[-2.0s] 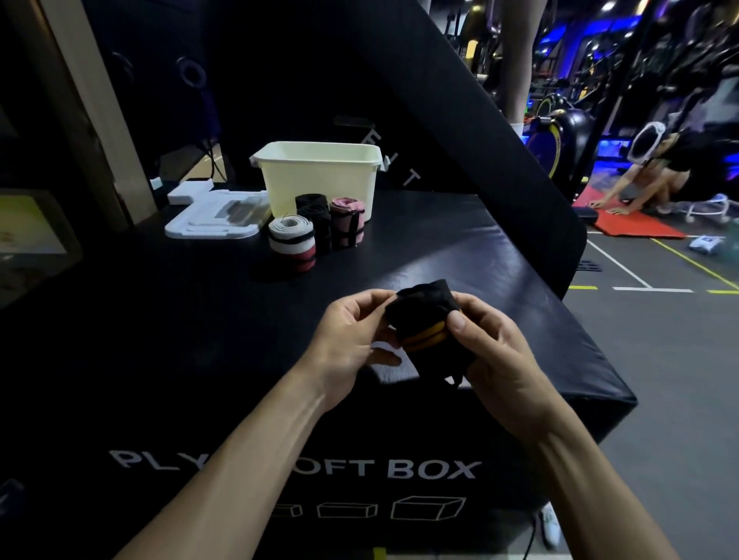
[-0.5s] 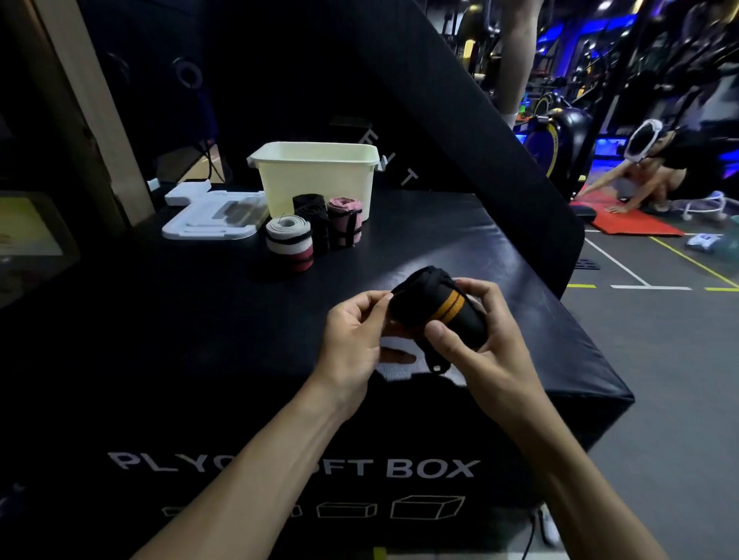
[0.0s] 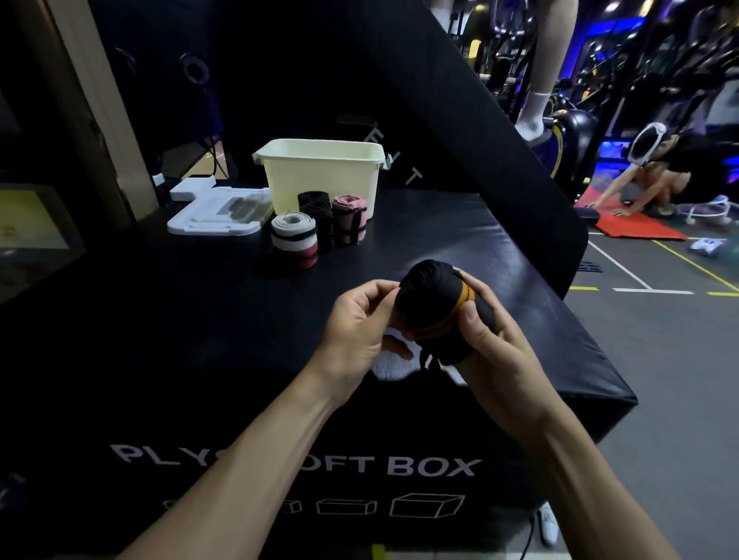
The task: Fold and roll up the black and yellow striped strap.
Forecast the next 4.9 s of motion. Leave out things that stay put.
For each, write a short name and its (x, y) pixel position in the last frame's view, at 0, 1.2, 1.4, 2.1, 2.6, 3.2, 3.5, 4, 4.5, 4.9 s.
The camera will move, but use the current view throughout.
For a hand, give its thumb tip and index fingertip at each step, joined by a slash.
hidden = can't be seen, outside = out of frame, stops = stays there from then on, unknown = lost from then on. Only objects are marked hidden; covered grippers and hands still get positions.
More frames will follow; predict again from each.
black and yellow striped strap: (441, 312) (448, 328) (443, 326) (399, 286) (393, 286) (389, 290) (390, 294) (409, 295) (417, 338) (423, 364)
left hand: (402, 291)/(414, 300) (409, 326)/(419, 338) (406, 281)/(415, 269) (403, 285)/(378, 266) (386, 272)/(384, 276) (375, 276)/(397, 284) (374, 277)/(401, 283) (388, 270)/(428, 292) (422, 315)/(414, 342) (435, 313)/(425, 351)
right hand: (459, 309)/(441, 275) (471, 293)/(422, 327) (469, 289)/(417, 320) (457, 303)/(449, 305) (433, 324)/(432, 315) (466, 297)/(451, 269) (427, 314)/(426, 307) (460, 289)/(458, 293) (445, 294)/(445, 302) (417, 315)/(428, 331)

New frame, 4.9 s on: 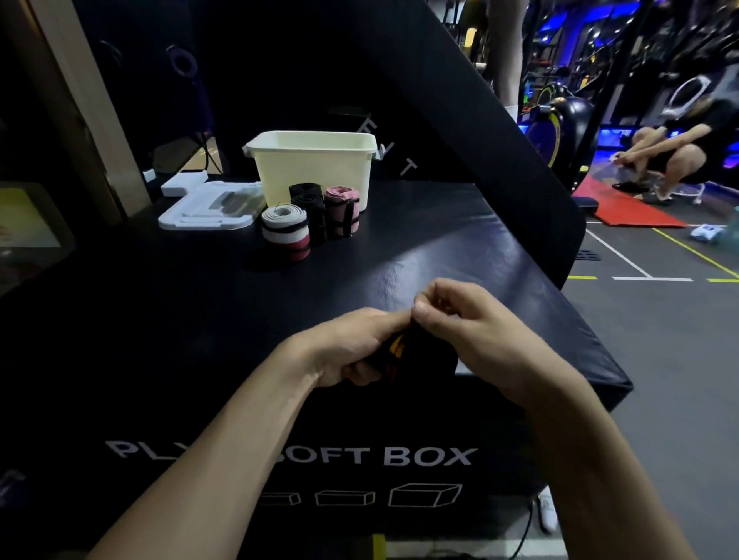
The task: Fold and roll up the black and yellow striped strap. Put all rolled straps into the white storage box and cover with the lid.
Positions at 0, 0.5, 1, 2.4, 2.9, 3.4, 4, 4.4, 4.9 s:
black and yellow striped strap: (413, 352) (396, 303) (404, 291) (338, 230) (327, 223) (329, 222) (312, 226) stops
white storage box: (313, 169) (313, 169) (313, 169) (313, 169) (313, 169) (314, 159) (187, 105) (151, 267) (90, 247)
left hand: (425, 301)/(416, 340) (390, 267)/(386, 308) (393, 282)/(398, 258) (298, 277)/(303, 250) (247, 159)/(258, 152) (271, 149)/(266, 151) (78, 127)/(70, 117) (26, 287)/(15, 269) outside
right hand: (406, 303)/(417, 319) (424, 293)/(424, 297) (427, 297)/(429, 271) (332, 239)/(343, 208) (325, 241)/(330, 207) (329, 243)/(331, 209) (361, 187)/(360, 173) (286, 198)/(284, 209) (272, 223)/(270, 216)

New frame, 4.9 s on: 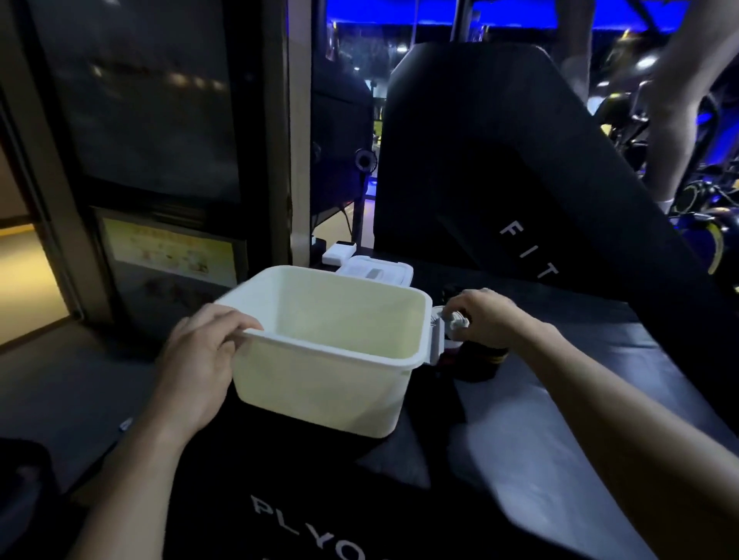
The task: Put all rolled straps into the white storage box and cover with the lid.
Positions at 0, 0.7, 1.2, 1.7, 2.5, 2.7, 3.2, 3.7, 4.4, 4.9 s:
black and yellow striped strap: (476, 361) (476, 361) (476, 361) (476, 361) (476, 361) (476, 361) (476, 361) (476, 361) (476, 361) (494, 322)
white and red rolled strap: (454, 330) (401, 222) (311, 324) (325, 331) stops
pink rolled strap: (497, 312) (497, 312) hidden hidden (490, 307) (495, 310) (388, 252) (297, 330) (306, 343) (306, 343)
white storage box: (327, 349) (367, 356) stops
left hand: (228, 343)/(257, 335) (228, 347)/(260, 335) (229, 319)/(248, 308) (266, 320)/(291, 326) (290, 314)/(309, 322) (290, 314)/(310, 322) (272, 317)/(286, 296) (263, 316)/(278, 291) (269, 315)/(292, 300) (264, 318)/(288, 303)
right hand: (447, 334)/(442, 325) (395, 230)/(405, 211) (313, 323)/(303, 309) (355, 306)/(345, 311) (490, 313)/(491, 302) (486, 313)/(501, 300) (388, 241)/(388, 219) (307, 338)/(284, 332) (477, 282)/(465, 269) (481, 328)/(486, 301)

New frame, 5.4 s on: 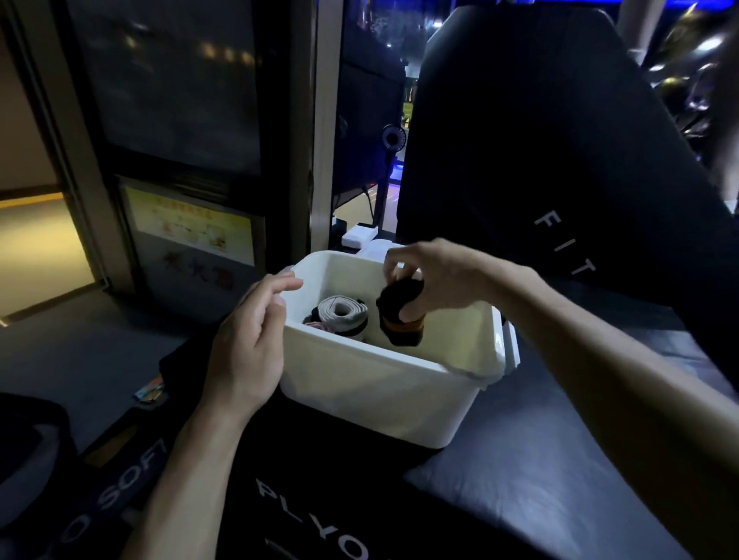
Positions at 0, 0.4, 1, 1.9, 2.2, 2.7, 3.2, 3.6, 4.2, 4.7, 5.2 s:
black and yellow striped strap: (401, 314) (387, 331) (392, 333) (388, 322) stops
black rolled strap: hidden hidden hidden hidden (501, 304) (515, 236) (370, 330) (371, 333) (378, 338) stops
black and grey striped rolled strap: hidden hidden hidden hidden hidden hidden hidden hidden (494, 287) (502, 298) (444, 279)
right hand: (404, 317)/(391, 284) (401, 343)/(381, 315) (404, 333)/(391, 311) (503, 263)/(488, 260) (489, 325)/(488, 301) (498, 237)/(523, 217) (389, 348)/(360, 322) (382, 334)/(364, 317) (480, 307)/(484, 289) (494, 307)/(499, 299) (448, 276)/(464, 262)

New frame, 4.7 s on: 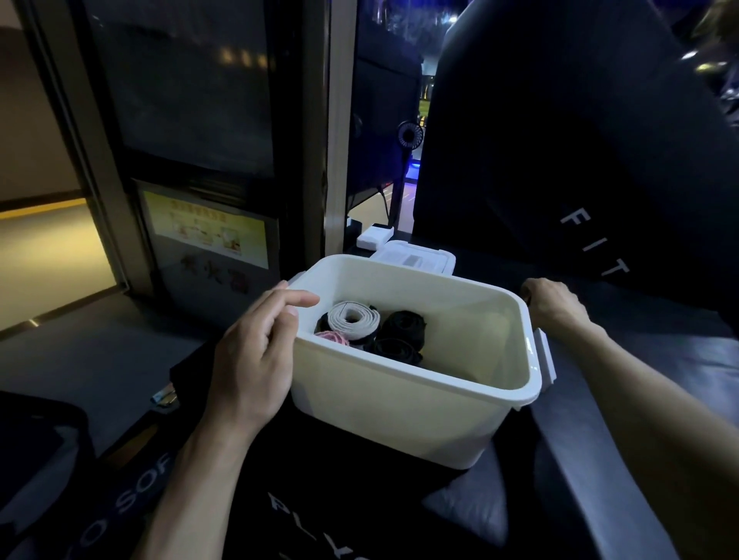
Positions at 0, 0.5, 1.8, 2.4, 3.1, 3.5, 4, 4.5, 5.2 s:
black and grey striped rolled strap: (527, 303) (466, 285) (587, 365) (587, 365) (587, 365) (587, 365) hidden hidden hidden
white storage box: (410, 358) (410, 358) (522, 377) (560, 372) stops
white lid with grey handle: (413, 259) (413, 259) (413, 259) (413, 259) (413, 252) (494, 160) (599, 296) (581, 307) (583, 304)
left hand: (284, 306)/(317, 298) (288, 305)/(315, 296) (452, 346)/(428, 307) (394, 285)/(397, 289) (387, 269)/(376, 269) (420, 142)/(416, 136) (485, 266)/(470, 257) (479, 277)/(463, 270) (482, 276)/(447, 277)
right hand: (520, 313)/(525, 305) (471, 283)/(490, 267) (663, 333)/(638, 327) (627, 296)/(609, 282) (591, 262)/(574, 263) (692, 178)/(665, 190) outside/(716, 303) (700, 322)/(685, 313) (694, 337)/(736, 361)

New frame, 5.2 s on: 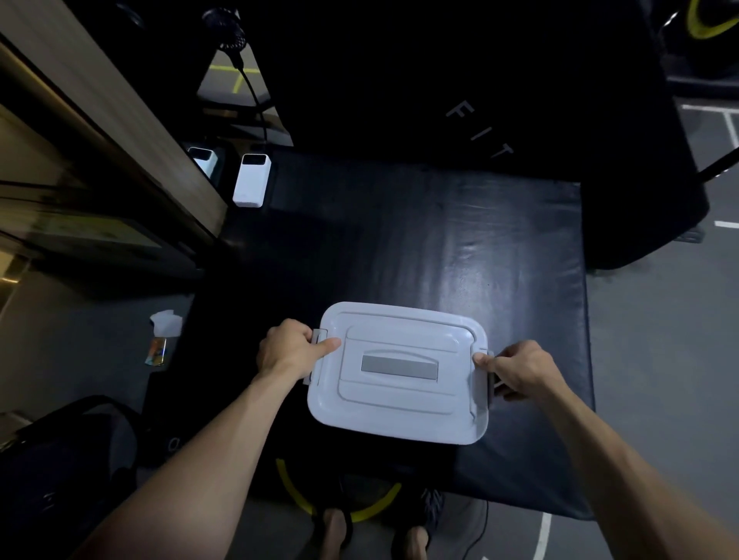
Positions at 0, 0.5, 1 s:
white storage box: (400, 379) (398, 378) (389, 298)
white lid with grey handle: (400, 372) (397, 371) (386, 287)
left hand: (337, 339)/(308, 357) (326, 364)/(323, 354) (317, 291)/(303, 251)
right hand: (476, 358)/(491, 378) (476, 355)/(494, 364) (449, 299)/(464, 299)

